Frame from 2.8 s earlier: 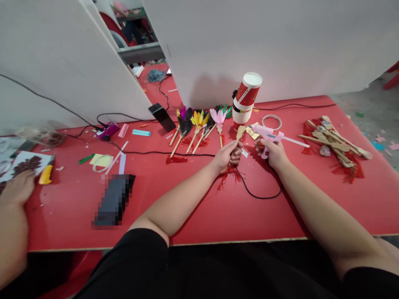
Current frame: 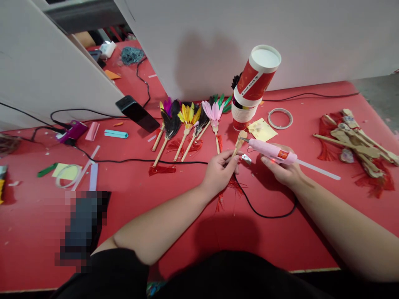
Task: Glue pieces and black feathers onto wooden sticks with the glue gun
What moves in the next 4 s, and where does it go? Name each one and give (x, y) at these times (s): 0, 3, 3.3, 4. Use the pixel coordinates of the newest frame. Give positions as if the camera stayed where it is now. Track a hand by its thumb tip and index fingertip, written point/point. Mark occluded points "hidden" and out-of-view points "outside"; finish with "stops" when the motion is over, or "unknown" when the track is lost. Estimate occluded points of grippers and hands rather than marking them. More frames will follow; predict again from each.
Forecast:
wooden stick with red tassel: (237, 149) (236, 147) (239, 150) (236, 158)
pink glue gun: (274, 152) (294, 161) stops
black feather: hidden (241, 5) (249, 69) (260, 152)
left hand: (244, 155)/(244, 155) (241, 145)/(244, 154) (244, 153)/(249, 161) (255, 167)/(247, 166)
right hand: (255, 160)/(268, 163) outside unknown

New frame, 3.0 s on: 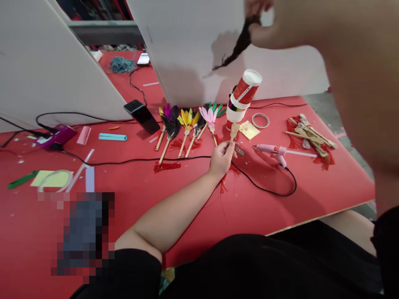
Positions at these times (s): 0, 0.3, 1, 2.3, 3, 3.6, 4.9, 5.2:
wooden stick with red tassel: (232, 141) (236, 143) (234, 149) (250, 158) (250, 159) stops
black feather: (238, 48) (243, 84) (252, 142) (265, 129) (264, 133) (261, 136) (263, 131) (262, 131)
left hand: (237, 139)/(238, 147) (241, 142)/(243, 152) (250, 153)/(242, 156) (248, 161)/(251, 162) (246, 162)/(248, 168) (249, 162)/(247, 168) (248, 160)/(249, 163) (248, 160)/(247, 162)

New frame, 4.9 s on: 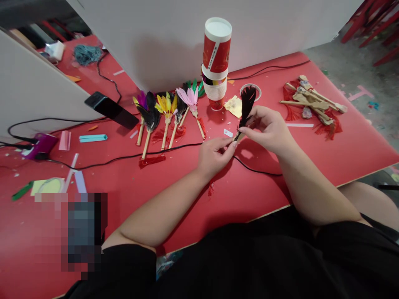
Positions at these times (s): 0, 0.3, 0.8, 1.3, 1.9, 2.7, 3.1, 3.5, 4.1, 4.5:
wooden stick with red tassel: (236, 140) (235, 141) (235, 141) (236, 141) (235, 140) (238, 137) (239, 137) (234, 134) (241, 149) (232, 143)
black feather: (247, 104) (246, 105) (241, 105) (244, 103) (237, 105) (240, 105) (242, 105) (232, 101) (238, 112) (220, 109)
black feather: hidden hidden hidden hidden hidden hidden (215, 42) (211, 3) (260, 147) (248, 134)
left hand: (235, 142)/(238, 145) (235, 142)/(237, 144) (236, 143)/(238, 148) (237, 142)/(236, 153) (238, 140)/(236, 151) (240, 140)/(239, 148) (240, 141)/(240, 148) (237, 136)/(238, 142) (253, 153)/(243, 159) (242, 142)/(238, 149)
right hand: (232, 132)/(242, 124) (233, 132)/(241, 124) (233, 131)/(239, 124) (232, 129)/(240, 124) (233, 128)/(242, 119) (195, 33)/(208, 27) (210, 36)/(223, 25) (259, 32)/(242, 40) (261, 150)/(275, 150) (264, 136)/(281, 135)

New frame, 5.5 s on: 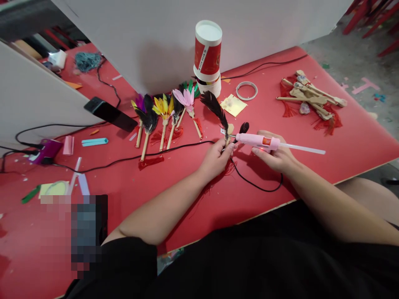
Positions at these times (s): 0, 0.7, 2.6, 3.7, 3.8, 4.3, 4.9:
wooden stick with red tassel: (227, 141) (228, 141) (225, 138) (235, 144) stops
pink glue gun: (259, 141) (259, 141) (254, 110) stops
black feather: (214, 107) (215, 107) (211, 107) (234, 107) stops
black feather: (243, 129) (242, 129) (236, 128) (251, 120) (249, 121) stops
left hand: (233, 144)/(232, 151) (233, 145)/(232, 153) (234, 138)/(231, 149) (236, 146)/(242, 150) (237, 147)/(243, 148) (238, 149)/(242, 153) (237, 148)/(241, 155)
right hand: (246, 149)/(262, 151) (246, 150)/(261, 150) (246, 117)/(259, 117) (239, 135)/(247, 135) (238, 135)/(247, 136) (235, 136)/(250, 137) (235, 135)/(245, 134)

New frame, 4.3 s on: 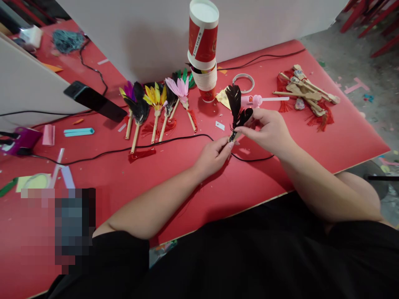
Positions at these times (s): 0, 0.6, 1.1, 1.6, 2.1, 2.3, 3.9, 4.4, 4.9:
wooden stick with red tassel: (231, 140) (231, 140) (232, 140) (231, 141) (229, 140) (229, 138) (208, 128) (214, 130) (213, 129)
black feather: (234, 101) (231, 101) (231, 102) (231, 102) (229, 101) (225, 101) (184, 96) (194, 93) (192, 92)
black feather: (244, 117) (244, 115) (244, 116) (241, 116) (239, 115) (234, 112) (193, 101) (203, 99) (202, 98)
red and white paper cup: (203, 34) (203, 34) (203, 34) (203, 34) (203, 34) (203, 34) (228, 121) stops
pair of black feathers: hidden hidden hidden hidden hidden hidden hidden (206, 22) outside
left hand: (233, 143)/(237, 147) (232, 142)/(235, 149) (232, 143)/(234, 148) (231, 143)/(234, 148) (230, 142)/(233, 150) (230, 141)/(233, 145) (229, 128)/(216, 109) (235, 136)/(221, 109) (233, 134)/(221, 111)
right hand: (231, 129)/(246, 130) (230, 128)/(240, 128) (229, 129)/(242, 130) (228, 137)/(237, 130) (228, 135)/(239, 127) (238, 122)/(248, 113) (218, 120)/(243, 101) (204, 17)/outside unknown

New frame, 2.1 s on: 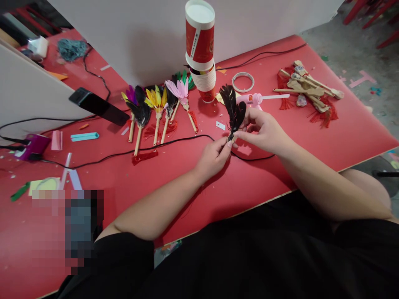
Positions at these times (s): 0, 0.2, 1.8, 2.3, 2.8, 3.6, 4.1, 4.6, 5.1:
wooden stick with red tassel: (230, 140) (230, 138) (209, 129) (215, 130) (213, 129) (210, 129) (213, 128) (215, 127) (217, 125)
black feather: (229, 101) (225, 101) (184, 98) (194, 94) (192, 94) (186, 95) (190, 92) (192, 91) (199, 90)
black feather: (239, 115) (234, 112) (192, 103) (203, 100) (202, 99) (195, 99) (202, 98) (205, 98) (210, 97)
red and white paper cup: (199, 34) (199, 34) (228, 121) (232, 123) (230, 123) outside outside (199, 0) (197, 28)
pair of black feathers: hidden hidden hidden (203, 24) outside (287, 81) (239, 39) (258, 42) (264, 51)
left hand: (231, 142)/(234, 150) (231, 141)/(235, 145) (229, 128)/(216, 109) (236, 136)/(221, 110) (234, 134)/(221, 111) (220, 125)/(214, 108) (219, 123)/(220, 111) (219, 123)/(223, 113) (223, 122)/(227, 123)
right hand: (229, 136)/(239, 127) (238, 122)/(248, 112) (218, 121)/(242, 101) (200, 18)/outside unknown

